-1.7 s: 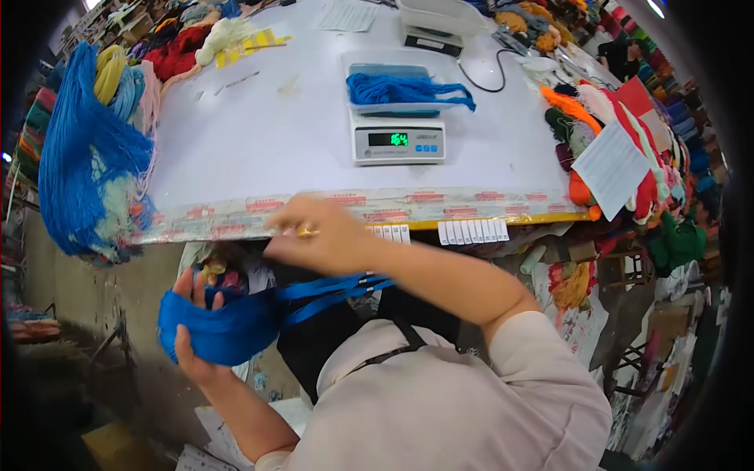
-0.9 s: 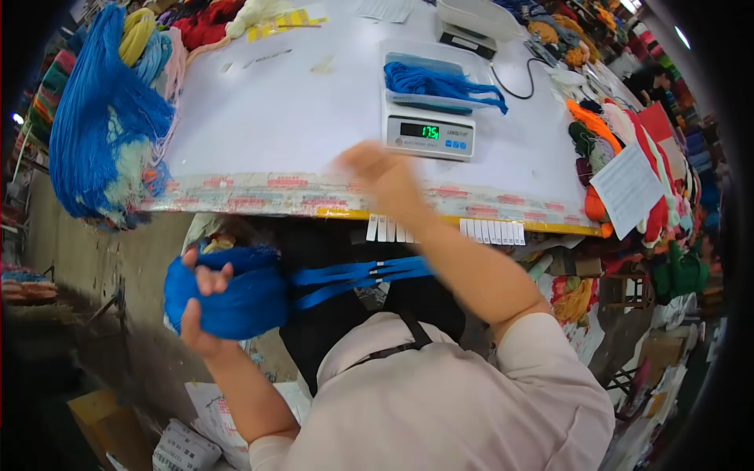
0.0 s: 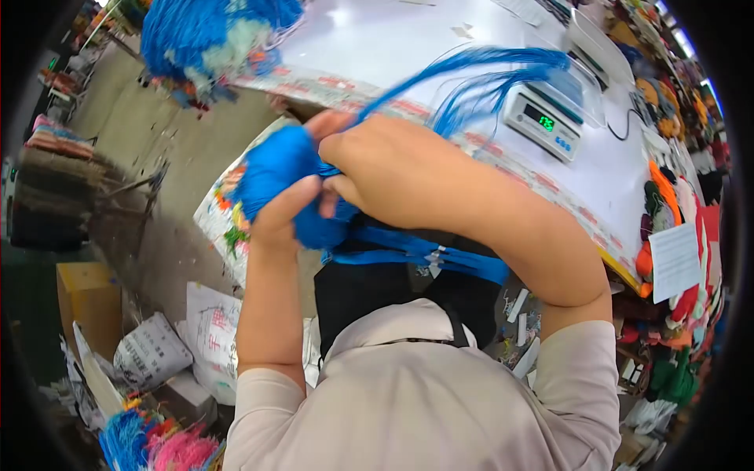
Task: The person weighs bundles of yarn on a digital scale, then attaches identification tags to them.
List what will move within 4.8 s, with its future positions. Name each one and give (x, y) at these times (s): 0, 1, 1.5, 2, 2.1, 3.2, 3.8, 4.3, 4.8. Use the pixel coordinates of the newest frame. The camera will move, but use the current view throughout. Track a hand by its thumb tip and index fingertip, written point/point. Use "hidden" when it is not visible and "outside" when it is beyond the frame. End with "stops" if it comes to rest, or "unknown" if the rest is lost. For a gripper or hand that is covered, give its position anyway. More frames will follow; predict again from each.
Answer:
large blue yarn hank: (283, 179) (375, 199) (385, 200) (368, 202) (366, 201) (361, 209) (351, 211) (255, 234) (262, 237)
small blue yarn bundle: (454, 77) (402, 155) (404, 155) (404, 150) (405, 147) (419, 177) (426, 185) (426, 225) (425, 251)
white numbered tag: hidden (521, 178) (427, 244) (421, 229) (421, 224) (426, 211) (436, 226) (418, 224) (436, 253)
left hand: (314, 181)/(329, 125) (417, 196)/(417, 188) (429, 209)/(432, 201) (422, 211)/(422, 205) (418, 206)/(419, 201) (399, 218)/(398, 231) (399, 220)/(386, 237) (216, 209)/(239, 183) (246, 205)/(254, 190)
right hand: (357, 171)/(363, 158) (527, 191)/(525, 193) (475, 238)/(483, 234) (433, 206)/(423, 171) (424, 202)/(412, 160) (427, 224)/(425, 214) (413, 243)/(410, 230) (508, 263)/(511, 261) (564, 287)/(562, 285)

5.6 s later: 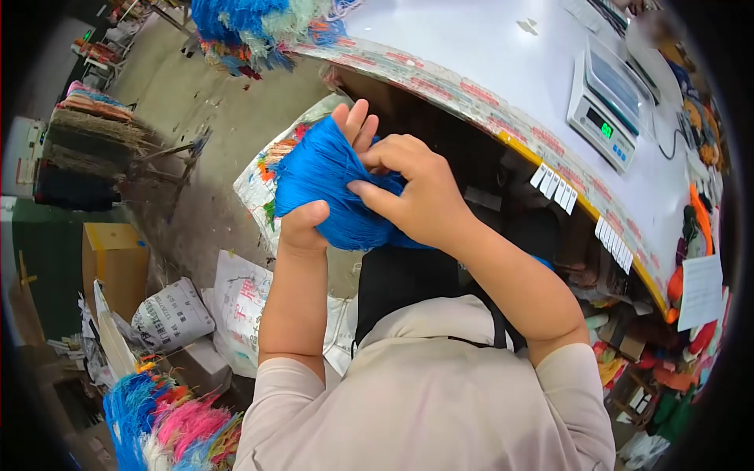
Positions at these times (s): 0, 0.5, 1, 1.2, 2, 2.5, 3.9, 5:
large blue yarn hank: (328, 183) (295, 170) (302, 165) (304, 160) (309, 177) (328, 139) (414, 84) (298, 233)
small blue yarn bundle: hidden hidden hidden (383, 132) outside outside (480, 69) hidden
left hand: (323, 203)/(342, 105) (339, 179)/(331, 114) (337, 180)/(332, 108) (331, 178)/(338, 102) (265, 152)/(269, 166) (260, 117)/(266, 125) (438, 74)/(431, 74) (230, 234)/(232, 245)
right hand: (364, 194)/(367, 169) (368, 170)/(366, 168) (369, 183)/(375, 175) (374, 153)/(370, 151) unknown

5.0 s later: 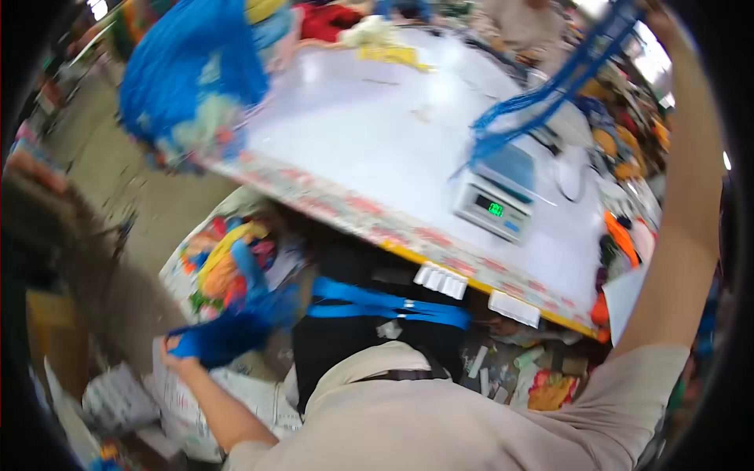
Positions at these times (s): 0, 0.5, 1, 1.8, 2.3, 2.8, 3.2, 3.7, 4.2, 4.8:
large blue yarn hank: (222, 334) (234, 318) (254, 294) (247, 302) (251, 305) (254, 304) (260, 314) (279, 315) (338, 312) (339, 321)
small blue yarn bundle: (560, 85) (551, 106) (542, 130) (516, 170) (516, 170) (516, 170) (509, 150) (339, 275) (369, 298) (365, 303)
white numbered tag: (459, 288) (459, 288) (459, 288) (459, 288) (459, 288) (459, 288) (459, 288) (459, 288) (461, 285) (384, 336)

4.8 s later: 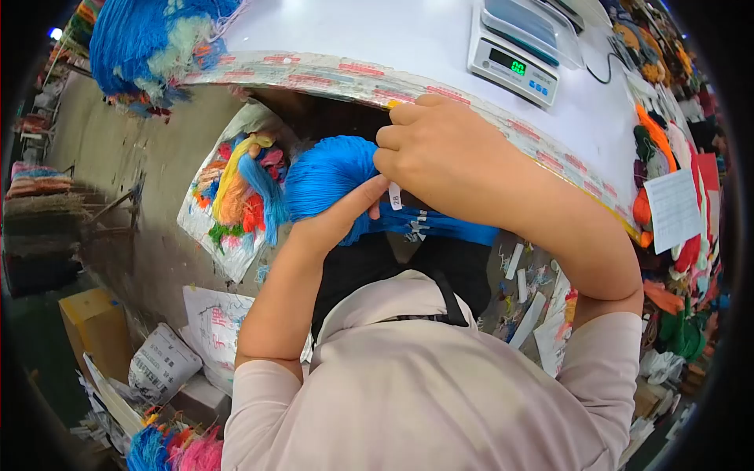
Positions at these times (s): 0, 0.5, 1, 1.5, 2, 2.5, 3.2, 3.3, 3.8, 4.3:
large blue yarn hank: (330, 179) (307, 175) (301, 182) (309, 187) (298, 191) (263, 201) (214, 233) (219, 229) (197, 234) (171, 220)
small blue yarn bundle: (371, 168) (369, 170) (407, 179) (404, 184) (398, 190) (382, 190) (404, 219) (409, 218) (435, 186) (435, 186)
white numbered tag: (395, 197) (372, 178) (385, 187) (387, 182) (375, 193) (396, 192) (409, 219) (422, 219) hidden hidden
left hand: (387, 178)/(386, 176) (362, 166)/(361, 166) (357, 180)/(356, 172) (350, 190)/(351, 200) (350, 200)/(344, 204) (299, 209)/(317, 196) (180, 211)/(184, 189) (201, 208)/(206, 188) (179, 250)/(162, 174) (183, 232)/(165, 147)
right hand: (411, 176)/(405, 169) (372, 163)/(361, 125) (384, 185)/(382, 171) (396, 202)/(383, 201) (373, 195)/(375, 183) (383, 206)/(390, 194) (593, 250)/(589, 243) (566, 246)/(564, 240) (314, 206)/(294, 176) (220, 208)/(217, 195)

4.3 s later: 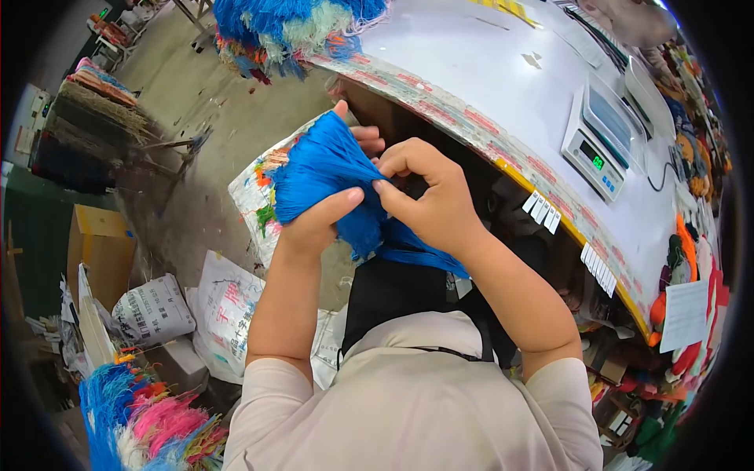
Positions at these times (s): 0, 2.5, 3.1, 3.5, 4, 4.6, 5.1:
large blue yarn hank: (326, 177) (302, 206) (333, 194) (345, 186) (365, 165) (419, 159) (455, 199)
small blue yarn bundle: hidden (638, 85) (614, 128) (614, 128) (614, 126) (488, 125) (494, 150)
left hand: (355, 193)/(341, 107) (221, 187)/(222, 192) (245, 153)/(246, 147) (277, 138)/(285, 125) (294, 132)/(310, 99) (456, 162)/(461, 160) (487, 201)/(488, 193)
right hand: (383, 188)/(386, 176) (680, 58)/(683, 71) (660, 174)/(651, 188) (657, 167)/(646, 180) (661, 158)/(656, 163) (479, 173)/(483, 162) (558, 227)/(554, 232)

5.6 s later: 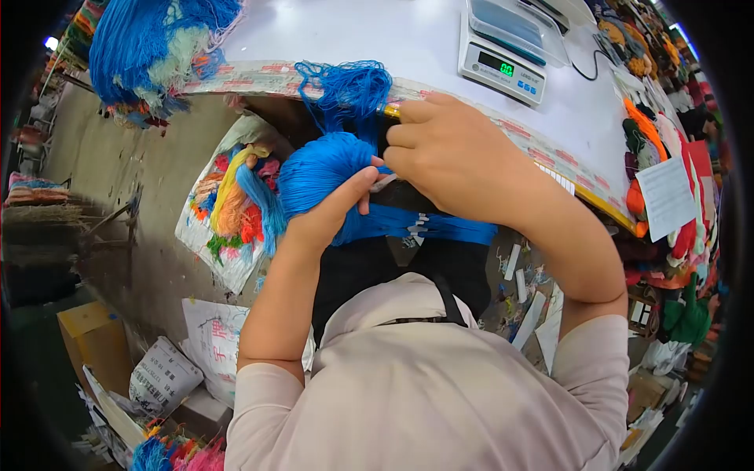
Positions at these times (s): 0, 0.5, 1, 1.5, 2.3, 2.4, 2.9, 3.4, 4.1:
large blue yarn hank: (324, 174) (309, 176) (312, 178) (312, 179) (249, 201) (230, 226) (233, 240) (225, 235) (181, 217)
small blue yarn bundle: (350, 104) (337, 100) (347, 111) (348, 106) (357, 188) (346, 196) (405, 224) (319, 230) (319, 230)
white numbered tag: (384, 181) (369, 178) (383, 188) (372, 168) (377, 188) (351, 194) (420, 226) hidden hidden
left hand: (370, 169)/(374, 164) (358, 161)/(361, 160) (362, 170)/(365, 167) (350, 182)/(349, 192) (262, 199)/(283, 176) (209, 213)/(227, 184) (212, 217)/(216, 197) (190, 242)/(192, 168) (197, 224)/(173, 150)
right hand: (411, 174)/(417, 171) (367, 155)/(352, 104) (387, 177)/(390, 174) (383, 185)/(378, 172) (407, 198)/(406, 178) (463, 205)/(460, 188) (563, 241)/(560, 236) (302, 211)/(299, 180) (231, 204)/(229, 193)

